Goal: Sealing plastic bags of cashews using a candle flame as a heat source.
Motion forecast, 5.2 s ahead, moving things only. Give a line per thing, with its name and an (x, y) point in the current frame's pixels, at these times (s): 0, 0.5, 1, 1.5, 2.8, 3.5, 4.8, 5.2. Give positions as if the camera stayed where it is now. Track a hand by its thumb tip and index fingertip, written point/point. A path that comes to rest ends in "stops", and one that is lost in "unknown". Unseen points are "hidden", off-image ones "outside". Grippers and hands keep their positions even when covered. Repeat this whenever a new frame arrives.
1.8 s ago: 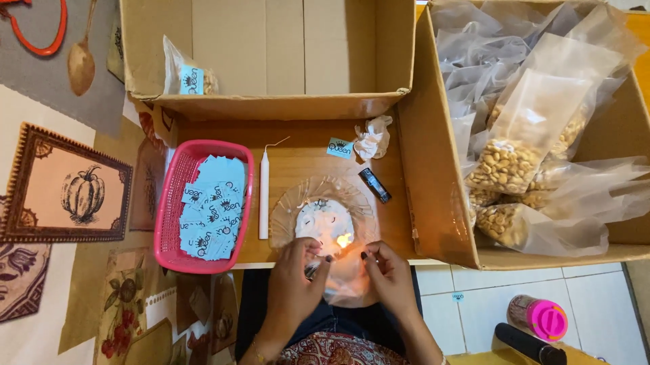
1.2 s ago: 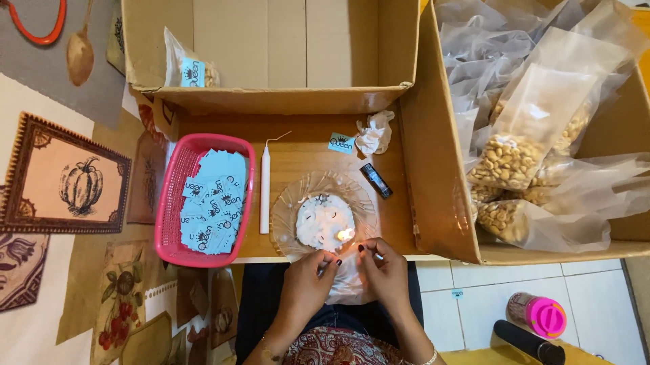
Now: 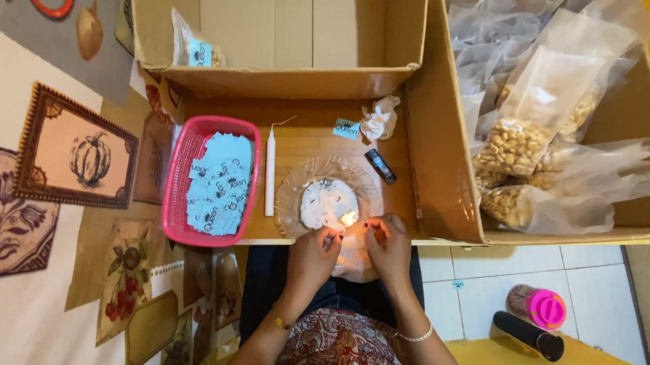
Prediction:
clear plastic bag of cashews: (352, 257) (354, 254) (354, 252) (353, 252) (346, 256) (353, 261) (361, 272) (365, 269)
left hand: (340, 238)/(339, 243) (339, 239)/(340, 242) (338, 234)/(337, 242) (335, 237)/(335, 243) (328, 243)/(326, 248) (343, 274)/(346, 275) (347, 284)/(350, 289) (353, 283)/(357, 288)
right hand: (371, 227)/(368, 226) (370, 227)/(370, 226) (370, 222)/(368, 222) (368, 223)/(367, 221) (357, 228)/(360, 228) (376, 254)/(376, 251) (379, 277)/(386, 246) (397, 265)/(396, 241)

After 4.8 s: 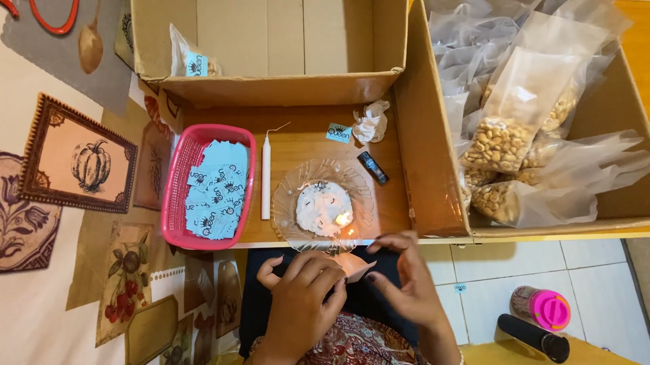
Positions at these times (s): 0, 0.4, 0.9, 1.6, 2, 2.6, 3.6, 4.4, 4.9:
clear plastic bag of cashews: (351, 267) (356, 263) (372, 261) (363, 251) (360, 257) (348, 255) (337, 250) (343, 244) (337, 246)
left hand: (338, 279)/(341, 283) (344, 277)/(348, 282) (352, 259)/(358, 255) (331, 253)/(336, 238) (331, 254)/(335, 255) (318, 254)/(320, 243) (306, 247)/(307, 243) (313, 238)/(313, 238) (306, 244)/(306, 242)
right hand: (370, 272)/(376, 242) (387, 260)/(386, 236) (389, 239)/(387, 241) (389, 229)/(381, 228) (383, 235)/(379, 233) (371, 231)/(365, 231) (359, 223)/(355, 223) (366, 219)/(363, 220) (358, 220)/(354, 221)

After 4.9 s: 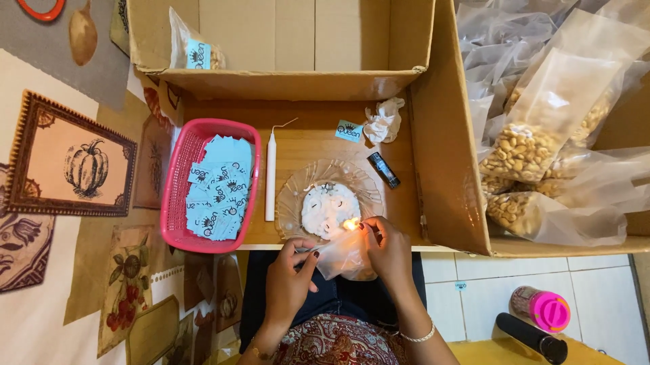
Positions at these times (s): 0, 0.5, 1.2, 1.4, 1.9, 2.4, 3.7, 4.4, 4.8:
clear plastic bag of cashews: (344, 254) (352, 270) (382, 318) (393, 317) (389, 318) (388, 321) (381, 322) (377, 268) (361, 262)
left hand: (313, 253)/(313, 250) (316, 274)/(325, 271) (364, 341)/(355, 310) (373, 323)/(377, 325) (367, 336)/(370, 325) (382, 360)/(386, 318) (373, 345)/(383, 306) (352, 269)/(355, 267) (330, 265)/(333, 259)
right hand: (367, 227)/(363, 227) (377, 247)/(374, 248) (432, 318)/(421, 312) (426, 315)/(420, 313) (419, 315)/(412, 312) (422, 312)/(414, 311) (414, 305)/(408, 304) (397, 237)/(395, 233) (375, 231)/(374, 230)

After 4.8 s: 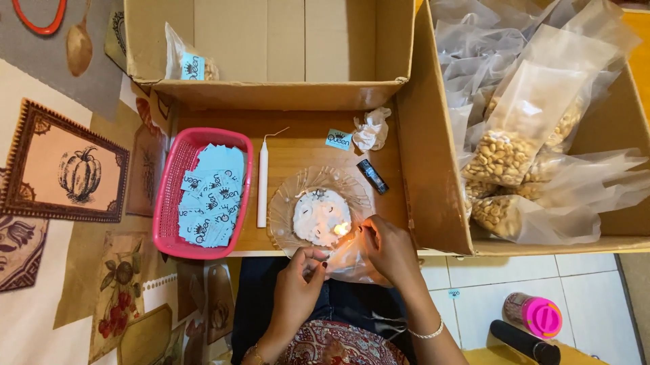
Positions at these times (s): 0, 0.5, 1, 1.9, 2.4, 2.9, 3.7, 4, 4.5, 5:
clear plastic bag of cashews: (351, 262) (346, 255) (353, 250) (342, 258) (348, 253) (369, 266) (369, 277) (375, 264) (371, 262) (364, 262)
left hand: (321, 265)/(323, 259) (317, 257)/(313, 254) (326, 247)/(319, 246) (312, 261)/(314, 257) (319, 253)/(319, 248) (340, 279)/(341, 267) (348, 275)/(351, 272) (345, 275)/(347, 274) (344, 274)/(345, 270) (331, 267)/(335, 262)
right hand: (365, 231)/(364, 231) (363, 226)/(360, 226) (373, 220)/(373, 219) (360, 229)/(359, 227) (365, 223)/(367, 223) (389, 238)/(386, 239) (370, 258)/(366, 248) (368, 265)/(378, 221) (364, 262)/(379, 222) (372, 234)/(369, 235)

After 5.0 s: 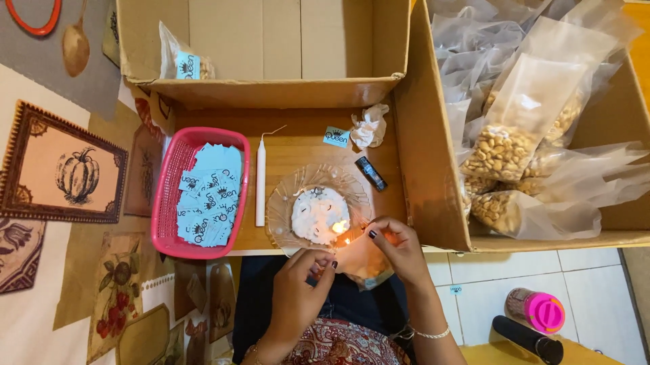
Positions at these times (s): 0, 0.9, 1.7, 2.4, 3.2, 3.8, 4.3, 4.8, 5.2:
clear plastic bag of cashews: (363, 260) (348, 261) (348, 253) (360, 252) (348, 252) (364, 264) (356, 268) (355, 269) (364, 267)
left hand: (329, 265)/(334, 260) (318, 266)/(307, 257) (319, 252)/(308, 251) (332, 241)/(319, 235) (321, 247)/(308, 244) (329, 265)/(329, 263) (340, 274)/(340, 271) (335, 275)/(336, 272) (333, 272)/(334, 270)
right hand: (371, 231)/(368, 232) (367, 234)/(361, 235) (364, 225)/(364, 228) (382, 224)/(380, 226) (369, 227)/(369, 229) (395, 244)/(389, 246) (356, 273)/(350, 263) (367, 266)/(362, 246) (389, 248)/(386, 243)

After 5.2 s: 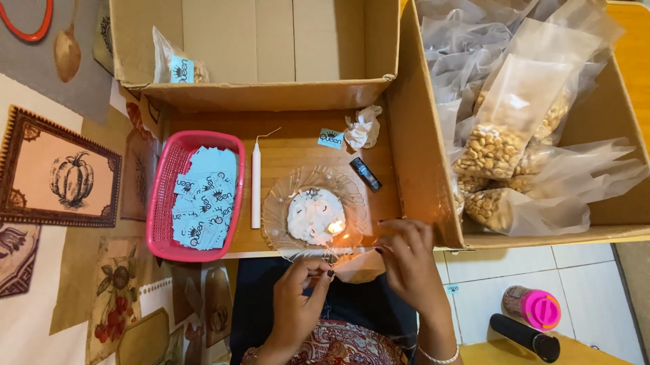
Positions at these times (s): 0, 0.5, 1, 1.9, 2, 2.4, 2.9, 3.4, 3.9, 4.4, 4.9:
clear plastic bag of cashews: (359, 267) (342, 266) (338, 264) (333, 259) (334, 259) (339, 259) (345, 261) (349, 265) (344, 266) stops
left hand: (328, 272)/(329, 269) (322, 259)/(317, 251) (320, 249)/(309, 242) (317, 237)/(306, 231) (318, 237)/(307, 231) (323, 237)/(312, 228) (332, 242)/(317, 229) (329, 260)/(318, 257) (325, 249)/(311, 238) (323, 244)/(308, 229) (324, 241)/(308, 226)
right hand: (383, 247)/(380, 242) (356, 252)/(357, 257) (350, 249)/(353, 251) (347, 241)/(346, 242) (348, 240)/(346, 238) (355, 242)/(351, 241) (362, 247)/(361, 247) (365, 256)/(363, 255) (359, 247)/(365, 256) (351, 242)/(355, 249) (351, 239)/(355, 245)

